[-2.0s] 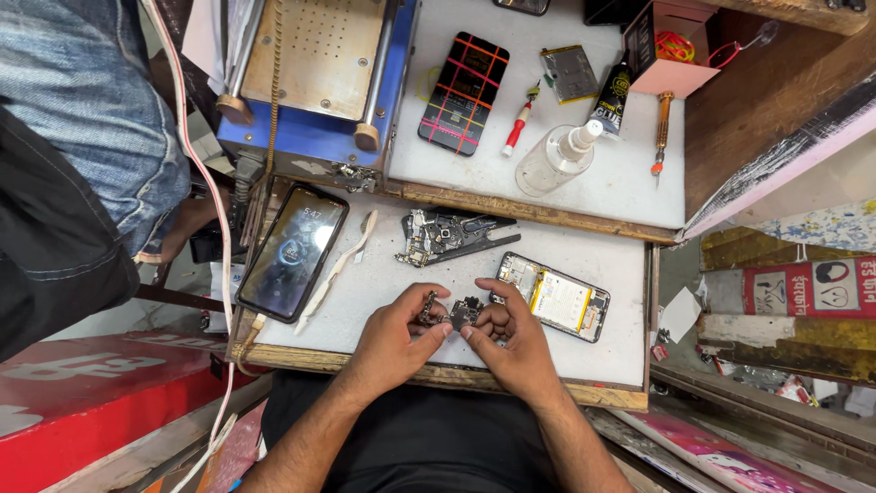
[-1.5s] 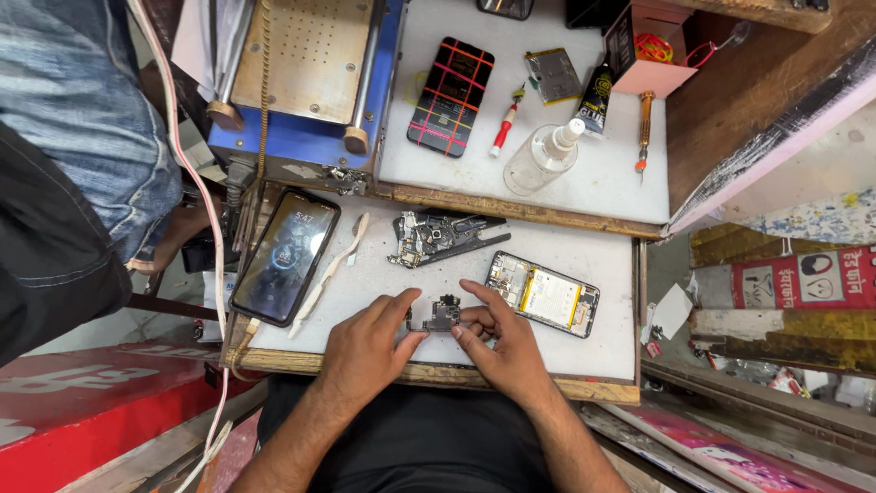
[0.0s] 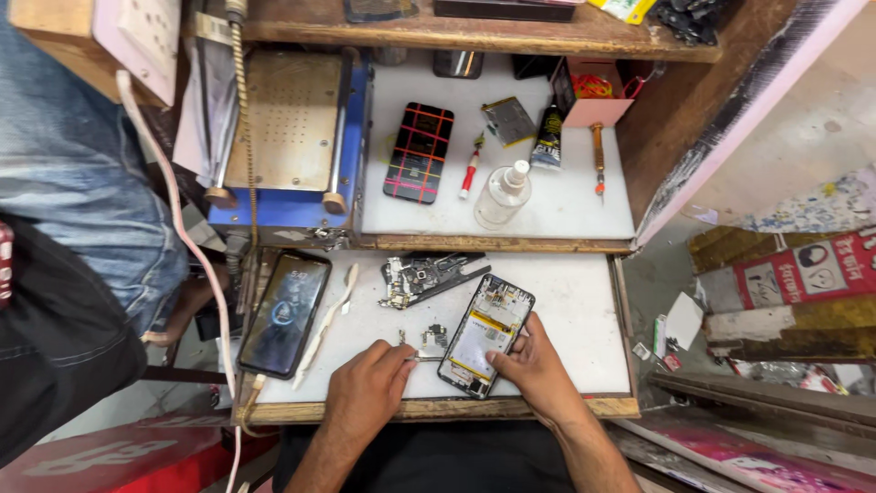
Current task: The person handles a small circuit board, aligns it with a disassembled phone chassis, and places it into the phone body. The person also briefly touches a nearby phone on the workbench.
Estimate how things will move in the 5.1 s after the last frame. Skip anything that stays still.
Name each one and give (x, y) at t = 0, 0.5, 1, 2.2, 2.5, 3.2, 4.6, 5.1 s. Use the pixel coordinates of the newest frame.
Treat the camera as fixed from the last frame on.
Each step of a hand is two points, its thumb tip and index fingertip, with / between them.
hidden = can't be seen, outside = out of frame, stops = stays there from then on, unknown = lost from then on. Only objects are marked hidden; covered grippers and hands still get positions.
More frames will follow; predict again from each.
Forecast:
small circuit board: (431, 342) (394, 336) (389, 335) (396, 335) (390, 338) (390, 355) (480, 366) (466, 372)
left hand: (413, 365)/(409, 351) (364, 352)/(365, 337) (454, 387)/(445, 332) (402, 363)/(378, 335) (391, 365)/(373, 335) (397, 375)/(375, 346) (471, 395)/(475, 355) (461, 394)/(446, 351)
right hand: (489, 351)/(497, 313) (498, 347)/(500, 311) (511, 347)/(514, 311) (524, 359)/(509, 348) (528, 356)/(511, 341) (521, 351)/(515, 320) (492, 348)/(487, 334) (484, 359)/(486, 334)

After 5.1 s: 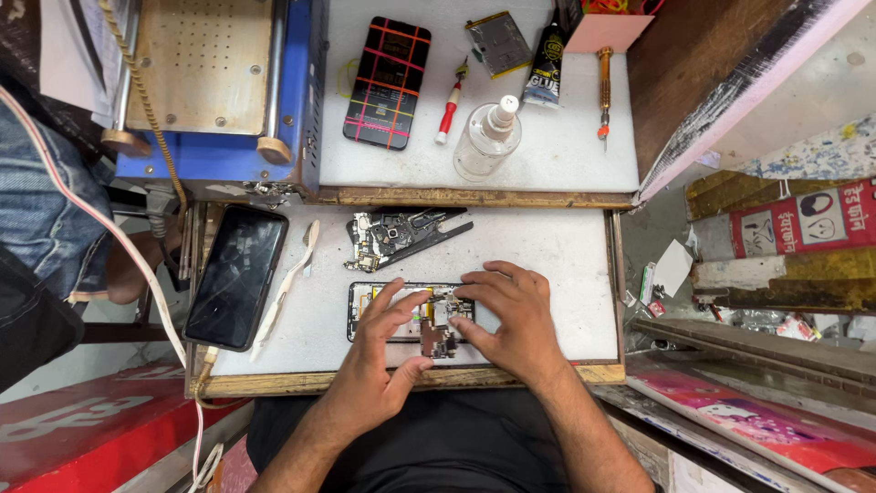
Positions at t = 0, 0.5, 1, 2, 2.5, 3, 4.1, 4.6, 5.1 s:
small circuit board: (438, 337) (461, 329) (453, 322) stops
left hand: (432, 360)/(413, 316) (452, 351)/(457, 313) (445, 349)/(444, 295) (448, 349)/(460, 280) (450, 348)/(453, 277) (448, 342)/(453, 275) (425, 310)/(432, 281) (454, 354)/(445, 285) (453, 347)/(444, 284)
right hand: (459, 320)/(462, 294) (468, 309)/(467, 294) (463, 313)/(466, 303) (475, 306)/(472, 272) (474, 308)/(471, 272) (475, 307)/(471, 282) (473, 306)/(461, 285) (473, 309)/(467, 284) (472, 311)/(470, 278)

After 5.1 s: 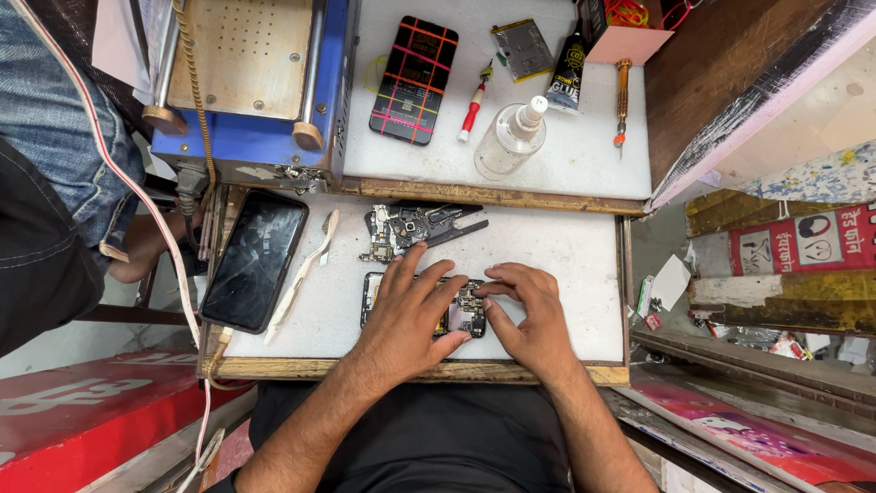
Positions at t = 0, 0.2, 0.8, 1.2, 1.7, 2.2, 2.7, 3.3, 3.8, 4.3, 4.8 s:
small circuit board: (467, 311) (467, 311) (469, 310) (467, 311) (466, 313) (474, 264) (468, 248) (472, 253) stops
open phone chassis with battery: (423, 305) (423, 305) (423, 305) (423, 305) (423, 305) (450, 284) (463, 290) (462, 295) stops
left hand: (465, 340)/(461, 277) (466, 342)/(461, 278) (456, 333)/(453, 299) (457, 340)/(458, 299) (444, 346)/(455, 291) (472, 310)/(448, 254) (442, 276)/(449, 237) (445, 291)/(463, 235) (452, 263)/(467, 234) (456, 248)/(465, 231) (453, 281)/(462, 231)
right hand: (487, 306)/(488, 273) (485, 306)/(486, 278) (483, 306)/(483, 286) (485, 301)/(476, 283) (497, 298)/(491, 271) (484, 290)/(493, 241) (473, 275)/(487, 220) (468, 275)/(489, 221) (464, 285)/(490, 223) stops

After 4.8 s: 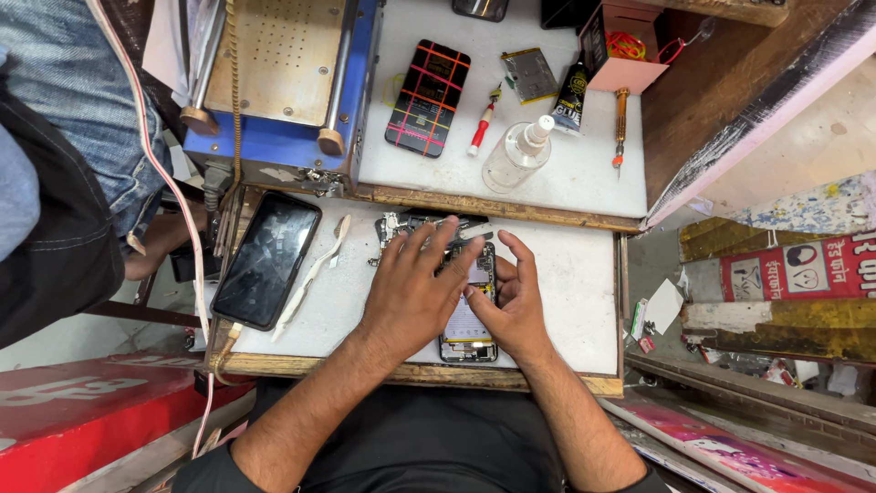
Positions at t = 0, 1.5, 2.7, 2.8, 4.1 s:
left hand: (462, 286)/(474, 238) (445, 288)/(436, 251) (457, 295)/(464, 248) (457, 295)/(464, 248) (455, 294)/(458, 261)
right hand: (471, 291)/(501, 233) (471, 291)/(488, 245) (471, 290)/(494, 239) (471, 291)/(493, 240) (472, 293)/(483, 276)

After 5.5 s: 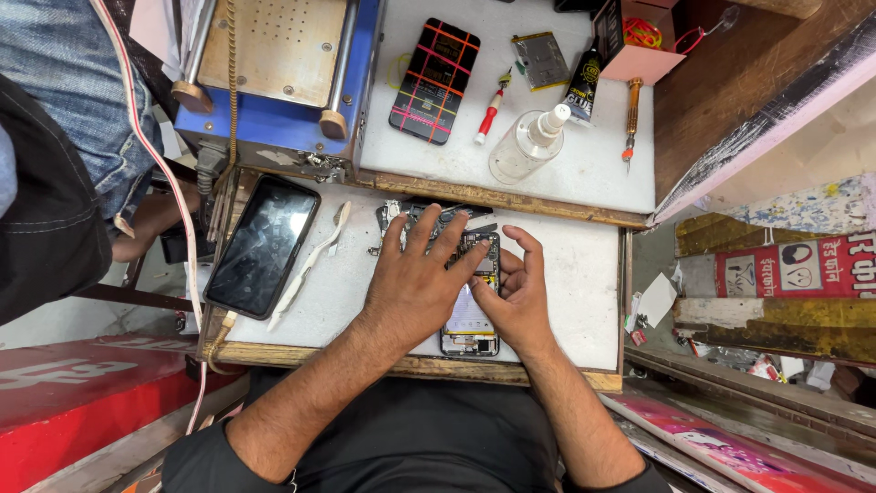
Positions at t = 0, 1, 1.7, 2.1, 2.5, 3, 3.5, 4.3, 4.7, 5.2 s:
left hand: (463, 275)/(480, 243) (441, 269)/(448, 244) (451, 254)/(457, 253) (447, 258)/(449, 229) (444, 265)/(444, 237) (439, 271)/(440, 245) (440, 267)/(438, 243) (448, 260)/(442, 244) (444, 258)/(444, 236) (452, 263)/(455, 228)
right hand: (476, 282)/(505, 228) (491, 268)/(511, 219) (495, 271)/(500, 231) (506, 268)/(506, 230) (502, 271)/(506, 232) (501, 278)/(499, 250) (501, 268)/(502, 239) (504, 267)/(502, 237) (498, 268)/(500, 236) (490, 285)/(499, 235)

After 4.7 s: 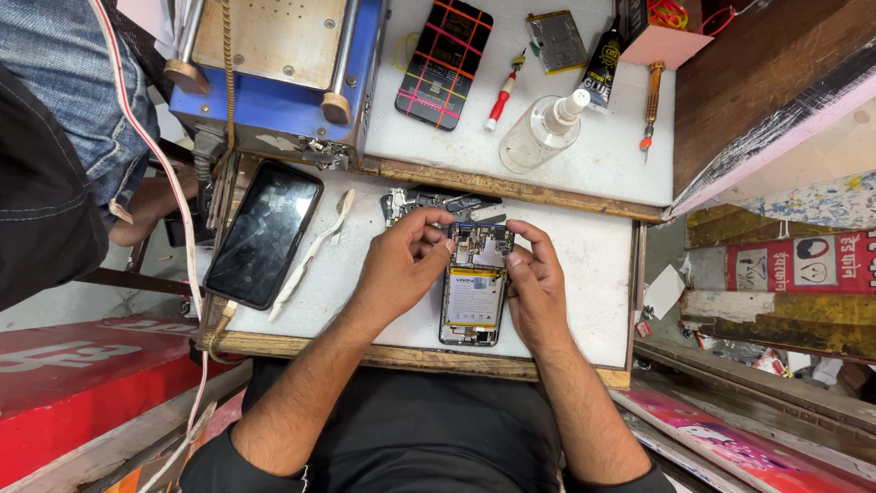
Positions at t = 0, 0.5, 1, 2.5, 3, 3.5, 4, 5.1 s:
left hand: (451, 246)/(452, 223) (460, 251)/(465, 215) (456, 255)/(464, 223) (459, 261)/(460, 227) (484, 269)/(491, 235) (473, 257)/(486, 235) (482, 239)/(475, 224) (473, 264)/(462, 219)
right hand: (507, 257)/(510, 224) (499, 274)/(508, 223) (500, 266)/(506, 225) (494, 281)/(509, 229) (494, 281)/(518, 220) (490, 281)/(516, 222) (489, 281)/(515, 225) (503, 265)/(497, 224)

